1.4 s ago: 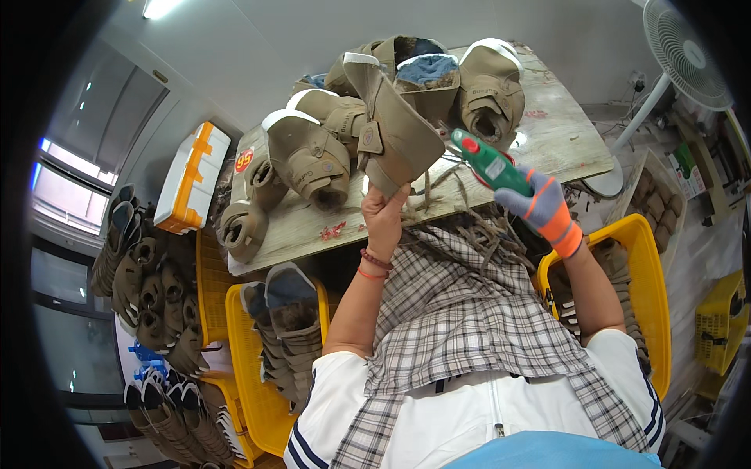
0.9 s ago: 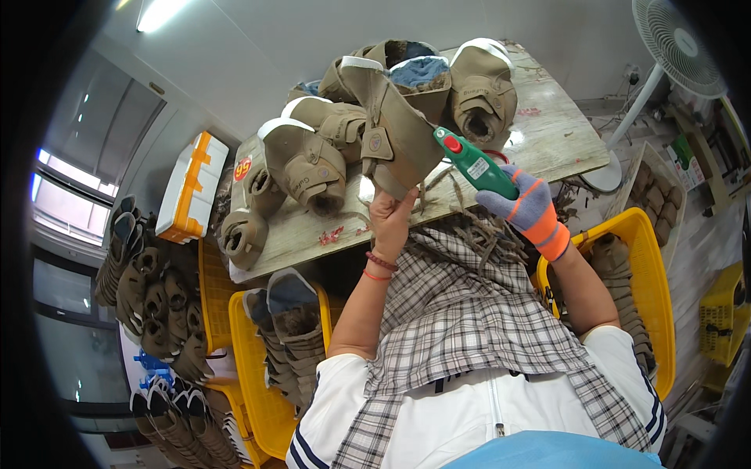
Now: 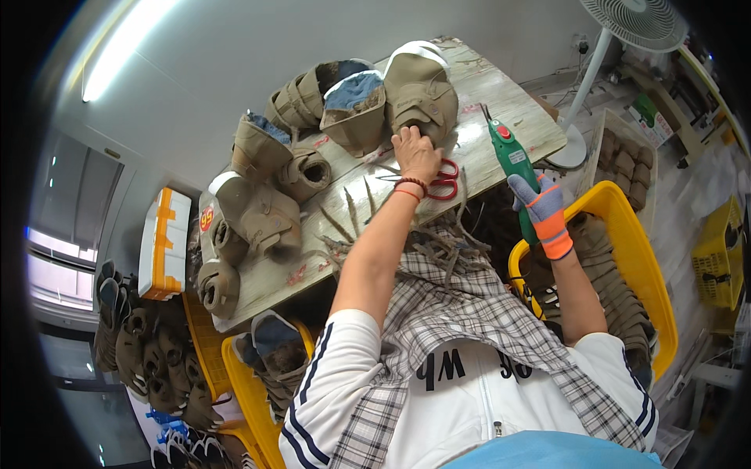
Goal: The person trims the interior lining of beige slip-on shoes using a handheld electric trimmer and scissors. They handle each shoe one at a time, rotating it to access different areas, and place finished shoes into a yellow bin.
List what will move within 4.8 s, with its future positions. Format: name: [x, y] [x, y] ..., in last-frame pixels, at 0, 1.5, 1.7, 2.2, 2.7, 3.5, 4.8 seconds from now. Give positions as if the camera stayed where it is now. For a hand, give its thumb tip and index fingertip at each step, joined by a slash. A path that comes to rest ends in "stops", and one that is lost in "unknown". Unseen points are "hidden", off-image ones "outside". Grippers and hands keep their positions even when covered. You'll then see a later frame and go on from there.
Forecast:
green electric trimmer: [513, 161] [434, 202] [426, 202] [409, 186] [398, 169] [425, 132] [475, 171]
beige shoe upper: [420, 94] [324, 191] [323, 189] [299, 182] [307, 161] [340, 148] [296, 114]
beige shoe upper: hidden [428, 102] [428, 102] [428, 102] [428, 102] [428, 102] [382, 113]
left hand: [442, 150]/[428, 143] [275, 194]/[286, 177] [276, 196]/[286, 177] [286, 208]/[286, 177] [329, 207]/[329, 195] [374, 217]/[372, 207] [347, 137]/[352, 123]
right hand: [512, 178]/[518, 184] [446, 229]/[451, 193] [437, 229]/[443, 191] [418, 221]/[424, 184] [404, 203]/[411, 174] [426, 154]/[434, 154] [477, 195]/[492, 168]

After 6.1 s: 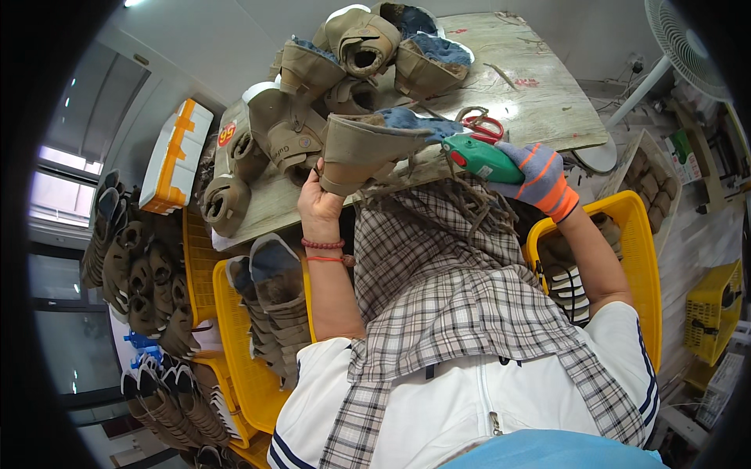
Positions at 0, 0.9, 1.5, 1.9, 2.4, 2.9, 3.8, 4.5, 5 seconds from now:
green electric trimmer: [483, 161] [465, 148] [446, 127] [451, 108] [474, 91] [527, 95] [514, 118] stops
beige shoe upper: [375, 147] [352, 111] [334, 95] [343, 90] [380, 103] [365, 129] [298, 243] [317, 241] [382, 256]
bunch of brown lining scraps: [405, 174] [405, 174] [405, 174] [405, 174] [405, 174] [405, 174] [389, 158] [449, 202] [470, 196]
left hand: [316, 162]/[323, 148] [302, 155]/[307, 129] [357, 153]/[355, 143] [388, 164]/[375, 140] [412, 181]/[413, 163] [349, 185]/[342, 165] [253, 294]/[260, 295] [271, 286]/[279, 287] [317, 263]/[326, 260]
right hand: [494, 182]/[501, 145] [466, 181]/[469, 137] [444, 167]/[450, 126] [449, 146]/[460, 141] [470, 123]/[475, 132] [519, 108]/[542, 112] [437, 143]/[435, 135] [498, 191]/[500, 169] [503, 122]/[506, 111]

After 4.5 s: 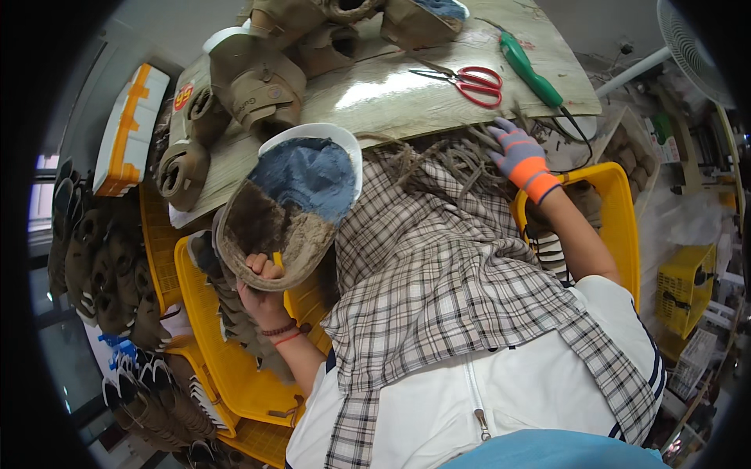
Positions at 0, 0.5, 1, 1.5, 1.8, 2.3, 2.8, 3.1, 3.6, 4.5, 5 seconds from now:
red-handled scissors: [465, 82] [465, 82] [480, 83] [380, 197] [381, 208] [385, 224] [394, 217] [403, 209] [425, 202] [435, 155] [361, 196]
beige shoe upper: [290, 208] [366, 221] [358, 222] [352, 227] [352, 230] [356, 242] [357, 230] [362, 213] [372, 207] stops
beige shoe upper: [258, 82] [258, 82] [258, 82] [258, 82] [258, 82] [258, 82] [258, 82] [258, 82] [258, 82] [237, 151] [294, 245]
bunch of brown lining scraps: [446, 161] [465, 156] [465, 156] [465, 156] [465, 156] [465, 156] [465, 156] [465, 156] [465, 156] hidden hidden
left hand: [237, 264]/[247, 265] [287, 232]/[297, 228] [294, 257]/[314, 251] [299, 244]/[312, 242] [308, 264]/[322, 253] [327, 285]/[332, 276] [326, 267]/[330, 259] [326, 241]/[332, 236] [283, 214]/[281, 211] [212, 209]/[231, 188] [262, 288]/[274, 283]
right hand: [491, 152]/[493, 129] [500, 81]/[503, 71] [499, 93]/[498, 77] [410, 200]/[402, 175] [409, 211]/[404, 190] [406, 230]/[399, 208] [413, 221]/[411, 199] [427, 215]/[425, 189] [442, 213]/[441, 191] [459, 173]/[458, 148] [399, 195]/[384, 170]

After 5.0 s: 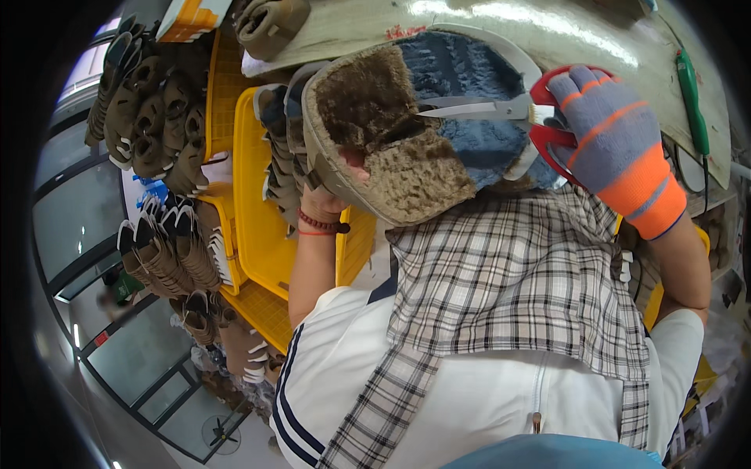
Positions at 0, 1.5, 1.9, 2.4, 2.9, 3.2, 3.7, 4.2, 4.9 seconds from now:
red-handled scissors: [523, 109] [483, 137] [458, 142] [514, 86] [643, 86] [567, 65] [556, 98] [543, 28] [400, 25]
beige shoe upper: [534, 174] [534, 174] [534, 174] [534, 174] [534, 174] [448, 117] [469, 133] [481, 128] [481, 128]
beige shoe upper: [413, 127] [415, 131] [418, 127] [428, 125] [614, 98] [535, 128] [524, 132] [541, 131] [541, 131]
beige shoe upper: [271, 26] [271, 26] [271, 26] [271, 26] [271, 26] [271, 26] [271, 26] [275, 14] [350, 23]
left hand: [332, 163]/[348, 162] [389, 184]/[398, 160] [395, 180]/[401, 157] [381, 172]/[380, 157] [380, 96]/[398, 100] [405, 98]/[433, 90] [447, 98]/[448, 104] [259, 31]/[256, 32] [339, 42]/[335, 44]
right hand: [549, 131]/[548, 95] [521, 137]/[523, 103] [486, 144]/[495, 111] [514, 133]/[526, 90] [591, 71]/[608, 54] [528, 90]/[544, 85] [528, 118]/[533, 99] [521, 52]/[545, 35] [412, 32]/[446, 25]

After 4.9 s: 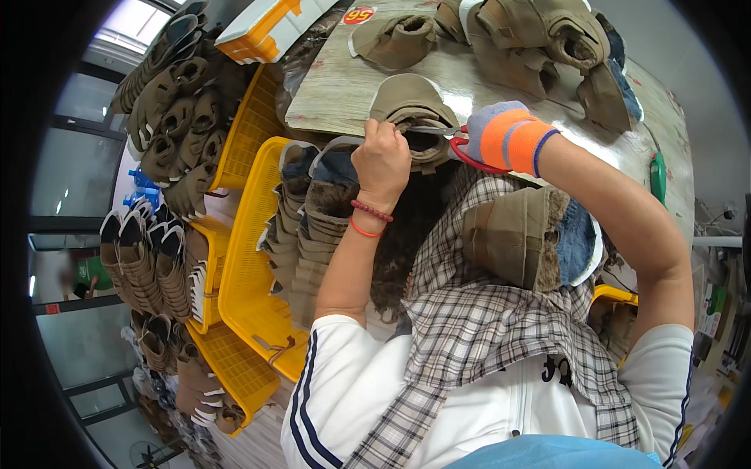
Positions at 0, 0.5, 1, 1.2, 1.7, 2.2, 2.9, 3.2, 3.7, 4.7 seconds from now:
red-handled scissors: [453, 134] [563, 126] [651, 227] [607, 232] [557, 232] [598, 227] [582, 231] [571, 240] [567, 244] [573, 258]
beige shoe upper: [490, 237] [490, 237] [490, 237] [487, 222] [485, 231] [483, 242] stops
beige shoe upper: [536, 238] [536, 238] [536, 238] [526, 231] [513, 235] [516, 237] hidden hidden hidden hidden
beige shoe upper: [413, 117] [436, 116] [610, 210] [571, 243] [548, 241] [538, 244] stops
beige shoe upper: [394, 41] [394, 41] [394, 41] [394, 41] [394, 41] [394, 41] [428, 106] [457, 117] [454, 125] [427, 132]
left hand: [399, 131]/[393, 131] [380, 133]/[384, 133] [465, 174]/[471, 182] [457, 210]/[472, 216] [482, 207]/[501, 212] [425, 100]/[417, 94] [405, 135]/[401, 129] [440, 141]/[439, 133] [430, 154]/[434, 145] [360, 205]/[368, 192]
right hand: [463, 144]/[487, 142] [539, 144]/[548, 129] [611, 230]/[623, 205] [576, 247]/[586, 229] [534, 248]/[527, 231] [586, 235]/[575, 227] [576, 230]/[567, 225] [563, 242]/[557, 233] [554, 254]/[553, 243] [560, 270]/[564, 257]

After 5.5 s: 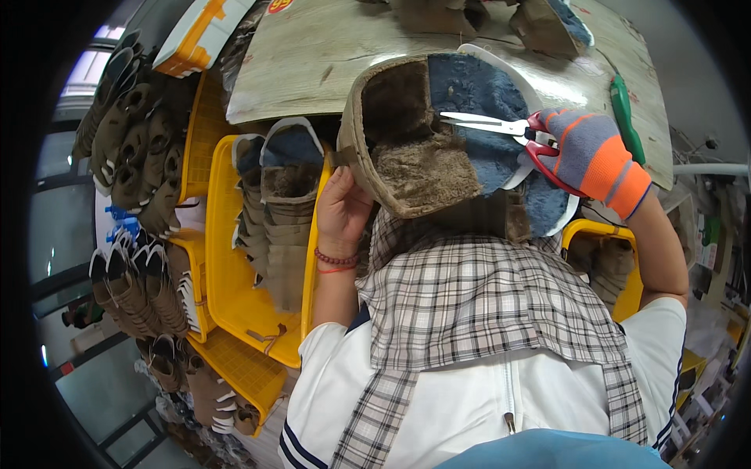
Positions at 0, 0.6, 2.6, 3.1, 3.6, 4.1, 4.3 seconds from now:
red-handled scissors: [519, 129] [536, 156] [543, 146] [542, 145] [555, 153] [547, 155] [601, 157]
beige shoe upper: [432, 132] [456, 137] [460, 152] [462, 151] [469, 150] [469, 151] [469, 141]
left hand: [343, 171]/[354, 155] [362, 159]/[376, 147] [369, 162]/[381, 148] [365, 158]/[379, 144] [366, 152]/[381, 138] [371, 155]/[386, 139] [388, 172]/[397, 148]
right hand: [530, 147]/[539, 122] [550, 174]/[556, 150] [555, 162]/[562, 135] [555, 159]/[561, 137] [568, 166]/[573, 145] [556, 163]/[564, 146] [585, 160]/[579, 153]

